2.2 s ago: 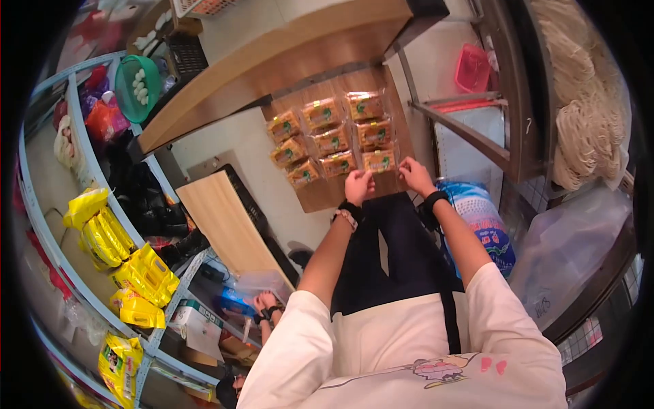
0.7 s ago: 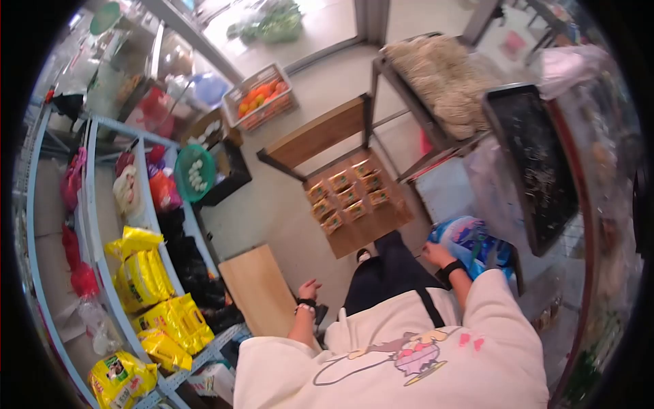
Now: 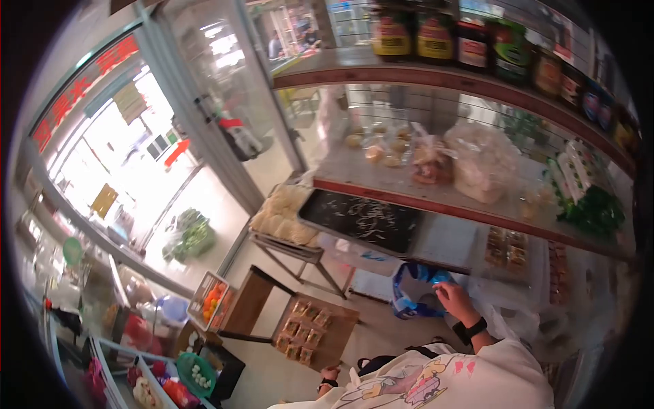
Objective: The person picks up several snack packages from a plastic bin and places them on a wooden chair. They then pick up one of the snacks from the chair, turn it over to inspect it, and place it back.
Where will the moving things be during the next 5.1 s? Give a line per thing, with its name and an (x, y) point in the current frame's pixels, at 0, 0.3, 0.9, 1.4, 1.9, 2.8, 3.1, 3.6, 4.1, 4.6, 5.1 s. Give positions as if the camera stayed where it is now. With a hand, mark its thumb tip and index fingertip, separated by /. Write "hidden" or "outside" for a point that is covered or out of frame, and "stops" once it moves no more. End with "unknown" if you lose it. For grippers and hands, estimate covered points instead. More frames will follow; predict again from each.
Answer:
orange snack package in clear wrapper: hidden hidden (523, 254) (509, 254) (513, 259) (394, 342) (359, 351) (334, 358) (312, 343) (306, 331) (291, 327)
left hand: (339, 370)/(337, 366) (377, 339)/(378, 333) (522, 279)/(524, 273) (525, 274)/(526, 272) (504, 282)/(505, 277) (382, 341)/(379, 334) (341, 353)/(336, 344) (314, 360)/(311, 354) (295, 344)/(291, 342) (298, 336)/(296, 338) (287, 332)/(282, 334)
right hand: (437, 294)/(436, 290) (514, 265)/(514, 261) (520, 267)/(525, 256) (518, 258)/(521, 250) (519, 273)/(526, 259) (408, 337)/(408, 322) (365, 346)/(370, 346) (345, 359)/(346, 354) (315, 333)/(317, 333) (304, 318)/(306, 317) (295, 316)/(296, 316)

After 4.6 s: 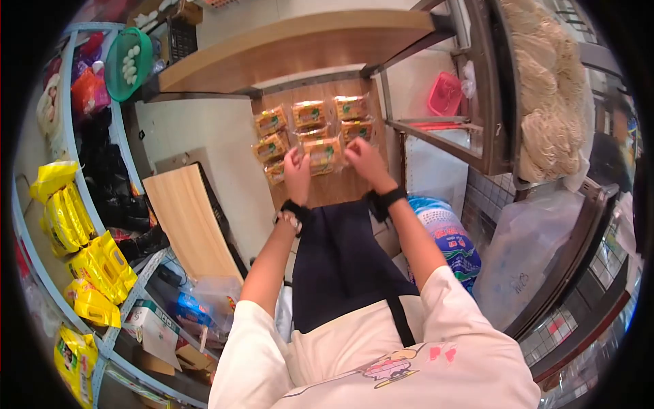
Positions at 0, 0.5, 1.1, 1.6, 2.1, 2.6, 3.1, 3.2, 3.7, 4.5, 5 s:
orange snack package in clear wrapper: (322, 154) (309, 116) stops
orange snack package in clear wrapper: hidden hidden hidden hidden hidden (461, 402) (460, 381) (460, 377) (460, 366) (430, 395) (388, 394)
left hand: (306, 156)/(298, 148) (298, 129)/(286, 117) (277, 238)/(278, 233) (275, 249)/(279, 243) (295, 273)/(299, 267) (399, 340)/(405, 334) (456, 400)/(457, 395) (465, 388)/(464, 384) (463, 363)/(464, 356) (423, 396)/(428, 389) (364, 394)/(371, 386)
right hand: (348, 151)/(351, 149) (336, 120)/(336, 118) (376, 204)/(374, 201) (421, 287)/(420, 280) (446, 385)/(445, 384) (450, 404)/(450, 402) (452, 385)/(457, 378) (445, 377)/(458, 376) (451, 373)/(460, 370) (431, 398)/(438, 390) (395, 406)/(404, 395)

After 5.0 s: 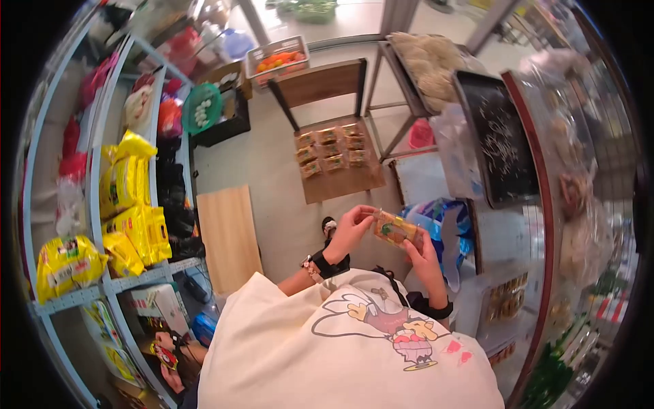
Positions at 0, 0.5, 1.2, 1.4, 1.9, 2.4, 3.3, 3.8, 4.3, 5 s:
orange snack package in clear wrapper: (396, 230) (325, 203) (328, 173) (333, 162) (331, 150) stops
orange snack package in clear wrapper: hidden hidden hidden hidden hidden hidden hidden hidden (520, 317) (498, 288)
left hand: (371, 218)/(375, 212) (302, 199)/(304, 194) (313, 175)/(310, 174) (320, 161)/(318, 160) (313, 149)/(315, 148) (250, 168)/(251, 172) (269, 260)/(260, 250) (351, 167)/(351, 157) (461, 279)/(466, 274) (496, 305)/(497, 300)
right hand: (408, 242)/(412, 231) (337, 209)/(338, 198) (334, 166)/(341, 162) (340, 157)/(348, 155) (338, 150)/(343, 147) (344, 151)/(342, 151) (381, 202)/(382, 201) (410, 250)/(413, 246) (497, 324)/(496, 319) (500, 291)/(497, 295)

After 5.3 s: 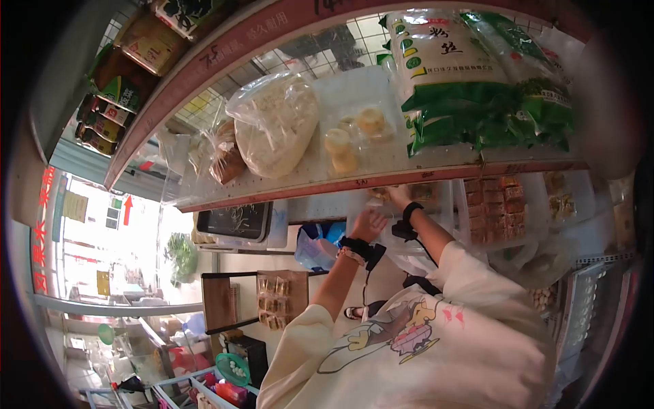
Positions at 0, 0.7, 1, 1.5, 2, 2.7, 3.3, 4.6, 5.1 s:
orange snack package in clear wrapper: (381, 193) (365, 238) (336, 276) (276, 313) (264, 339) (269, 323) (276, 324) (289, 310) (291, 307)
left hand: (371, 208)/(374, 208) (348, 243)/(354, 235) (330, 283)/(332, 276) (275, 319)/(274, 311) (261, 344)/(265, 340) (270, 328)/(276, 327) (276, 329)/(281, 328) (291, 315)/(294, 315) (294, 314)/(297, 315)
right hand: (386, 185)/(396, 180) (376, 233)/(375, 228) (347, 274)/(346, 266) (288, 311)/(287, 304) (268, 336)/(271, 325) (270, 320)/(268, 308) (277, 315)/(278, 310) (286, 304)/(291, 302) (288, 300)/(293, 297)

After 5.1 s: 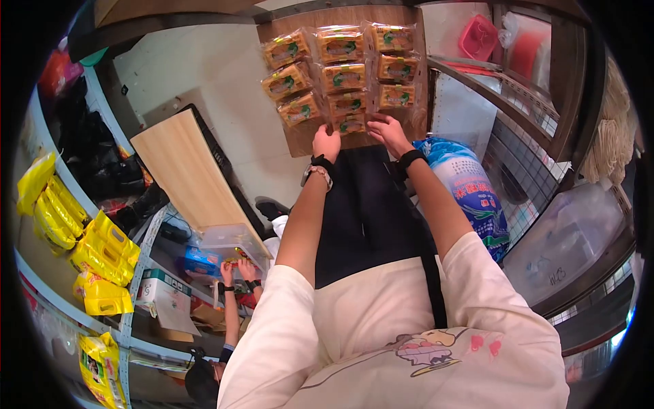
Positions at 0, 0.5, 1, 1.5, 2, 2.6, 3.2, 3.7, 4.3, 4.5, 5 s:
orange snack package in clear wrapper: hidden hidden hidden hidden hidden hidden (478, 339) (478, 339) (480, 331) (472, 365) (445, 384)
left hand: (335, 131)/(327, 126) (319, 137)/(315, 130) (277, 172)/(280, 163) (289, 198)/(294, 190) (331, 184)/(337, 177) (391, 284)/(395, 275) (461, 363)/(467, 352) (433, 404)/(427, 403) (447, 358)/(449, 355) (441, 349)/(444, 347) (397, 323)/(403, 312)
right hand: (370, 121)/(372, 116) (379, 125)/(378, 120) (364, 199)/(366, 189) (373, 212)/(372, 204) (388, 232)/(378, 228) (452, 331)/(435, 330) (467, 335)/(466, 329) (472, 296)/(481, 296) (477, 309)/(483, 303) (480, 348)/(488, 342) (441, 358)/(461, 353)

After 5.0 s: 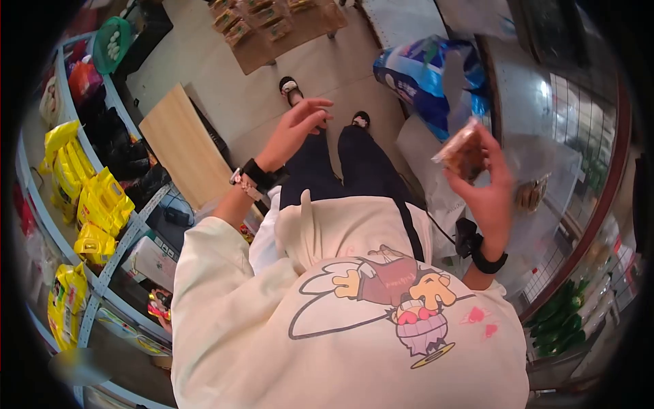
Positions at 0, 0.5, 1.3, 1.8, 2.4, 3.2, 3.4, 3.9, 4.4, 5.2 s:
orange snack package in clear wrapper: (463, 151) (211, 13) (246, 46) (245, 47) (249, 44) stops
left hand: (322, 112)/(332, 104) (243, 34)/(261, 28) (243, 57)/(247, 58) (241, 54)/(244, 55) (241, 58)/(239, 57) (247, 63)/(240, 60) (250, 69)/(244, 68) (247, 112)/(244, 112) (241, 103)/(241, 100) (474, 197)/(476, 188)
right hand: (451, 173)/(474, 126) (275, 46)/(262, 4) (266, 46)/(270, 43) (259, 48)/(266, 39) (261, 45)/(263, 40) (259, 46)/(259, 44) (272, 47)/(269, 46) (306, 86)/(309, 86) (318, 96)/(320, 94) (499, 240)/(504, 226)

